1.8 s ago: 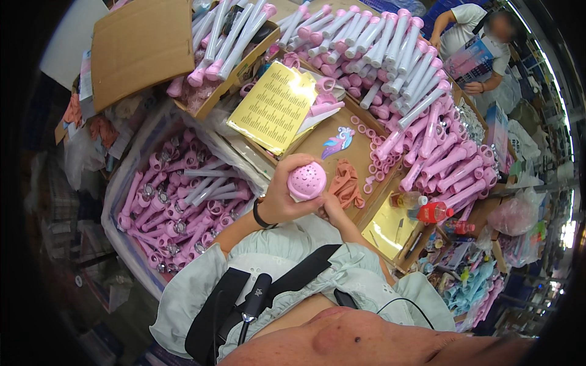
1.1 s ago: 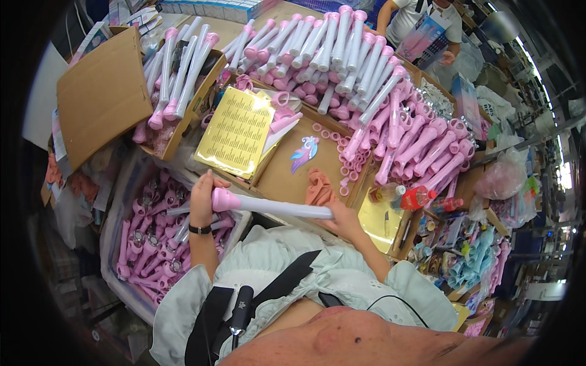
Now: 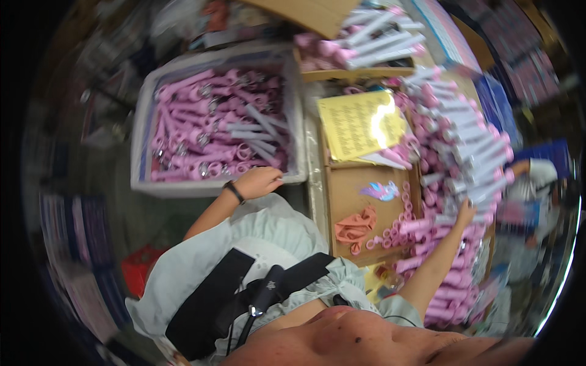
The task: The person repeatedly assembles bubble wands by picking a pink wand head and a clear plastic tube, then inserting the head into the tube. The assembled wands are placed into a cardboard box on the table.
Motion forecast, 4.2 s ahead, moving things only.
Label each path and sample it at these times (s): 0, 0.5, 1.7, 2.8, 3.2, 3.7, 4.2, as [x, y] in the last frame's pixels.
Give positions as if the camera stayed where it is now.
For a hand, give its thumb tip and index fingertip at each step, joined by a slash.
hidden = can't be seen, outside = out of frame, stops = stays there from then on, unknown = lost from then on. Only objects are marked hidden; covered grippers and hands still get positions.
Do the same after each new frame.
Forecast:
white tube wand with pink head: [490, 189] [488, 195] [485, 202] stops
white tube wand with pink head: [262, 153] [261, 150] [267, 143] [317, 150] [333, 167] [330, 164] [332, 169]
left hand: [280, 184]/[279, 178] [273, 162]/[269, 160] [244, 159]/[245, 149] [295, 112]/[311, 100] [293, 131]/[308, 106] [290, 133]/[302, 111] [303, 152]/[312, 118]
right hand: [467, 195]/[471, 206] [466, 208]/[474, 212] [371, 228]/[377, 225] [336, 206]/[350, 196] [360, 226]/[376, 213] [363, 220]/[378, 207] [382, 228]/[377, 216]

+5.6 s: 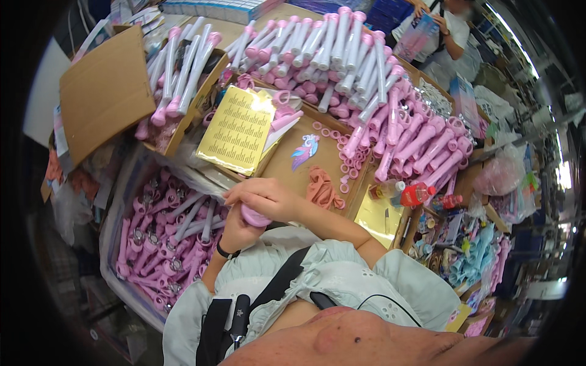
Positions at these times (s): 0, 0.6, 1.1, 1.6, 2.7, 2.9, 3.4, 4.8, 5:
white tube wand with pink head: [381, 66] [381, 66] [381, 66] [381, 66] [379, 94] [381, 92] [384, 90] [378, 62] [378, 62]
white tube wand with pink head: [255, 216] [247, 213] [335, 89] [365, 45] [351, 42] stops
left hand: [262, 222]/[257, 195] [263, 225]/[261, 192] [277, 212]/[279, 200] [256, 234]/[251, 225] [248, 240]/[241, 234] [248, 242]/[240, 238] [248, 244]/[241, 237] [220, 235]/[210, 231] [229, 233]/[215, 225]
right hand: [244, 204]/[233, 204] [268, 199]/[251, 196] [330, 149]/[332, 148] [356, 60]/[360, 72] [375, 111]/[391, 111] [363, 115]/[382, 110] [369, 115]/[384, 107] [317, 193]/[315, 187] [315, 213]/[311, 208]

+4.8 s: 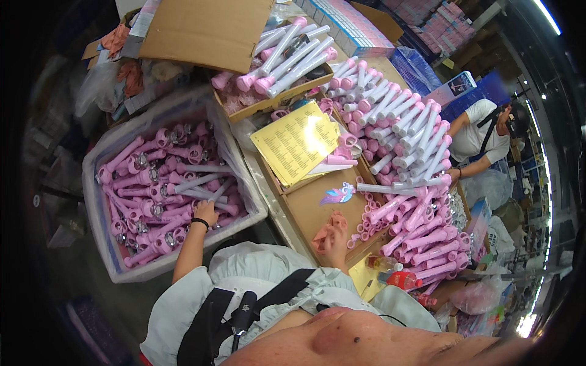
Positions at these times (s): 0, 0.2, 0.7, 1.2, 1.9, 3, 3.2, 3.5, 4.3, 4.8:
white tube wand with pink head: [221, 190] [222, 191] [210, 195] [341, 214] [315, 225] [353, 226] [357, 218] [396, 226] [397, 205] [398, 212]
left hand: [218, 215]/[212, 205] [225, 218]/[216, 203] [203, 203]/[210, 203] [292, 250]/[293, 238] [308, 194]/[321, 184] [343, 213]/[358, 186] [356, 213]/[364, 209] [378, 112]/[376, 111] [371, 87]/[371, 84] [362, 92]/[364, 81]
right hand: [330, 235]/[331, 229] [318, 250]/[317, 244] [306, 240]/[308, 235] [385, 190]/[380, 175] [327, 270]/[334, 257] [375, 272]/[361, 269] [343, 274]/[343, 263] [362, 267]/[362, 261] [372, 235]/[371, 236] [366, 238]/[366, 238]

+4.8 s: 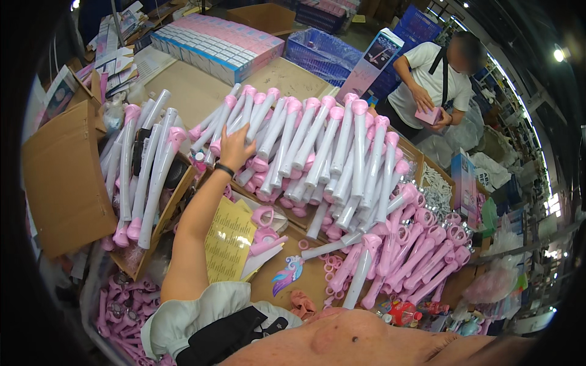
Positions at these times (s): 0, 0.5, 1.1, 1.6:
white tube wand with pink head: [361, 273] [357, 286] [324, 329] [338, 359]
left hand: [253, 142]/[247, 125] [248, 180]/[239, 159] [308, 330]/[301, 290] outside
right hand: [336, 313]/[338, 307] [329, 328]/[331, 320] [353, 357]/[354, 342] [319, 344]/[321, 330]

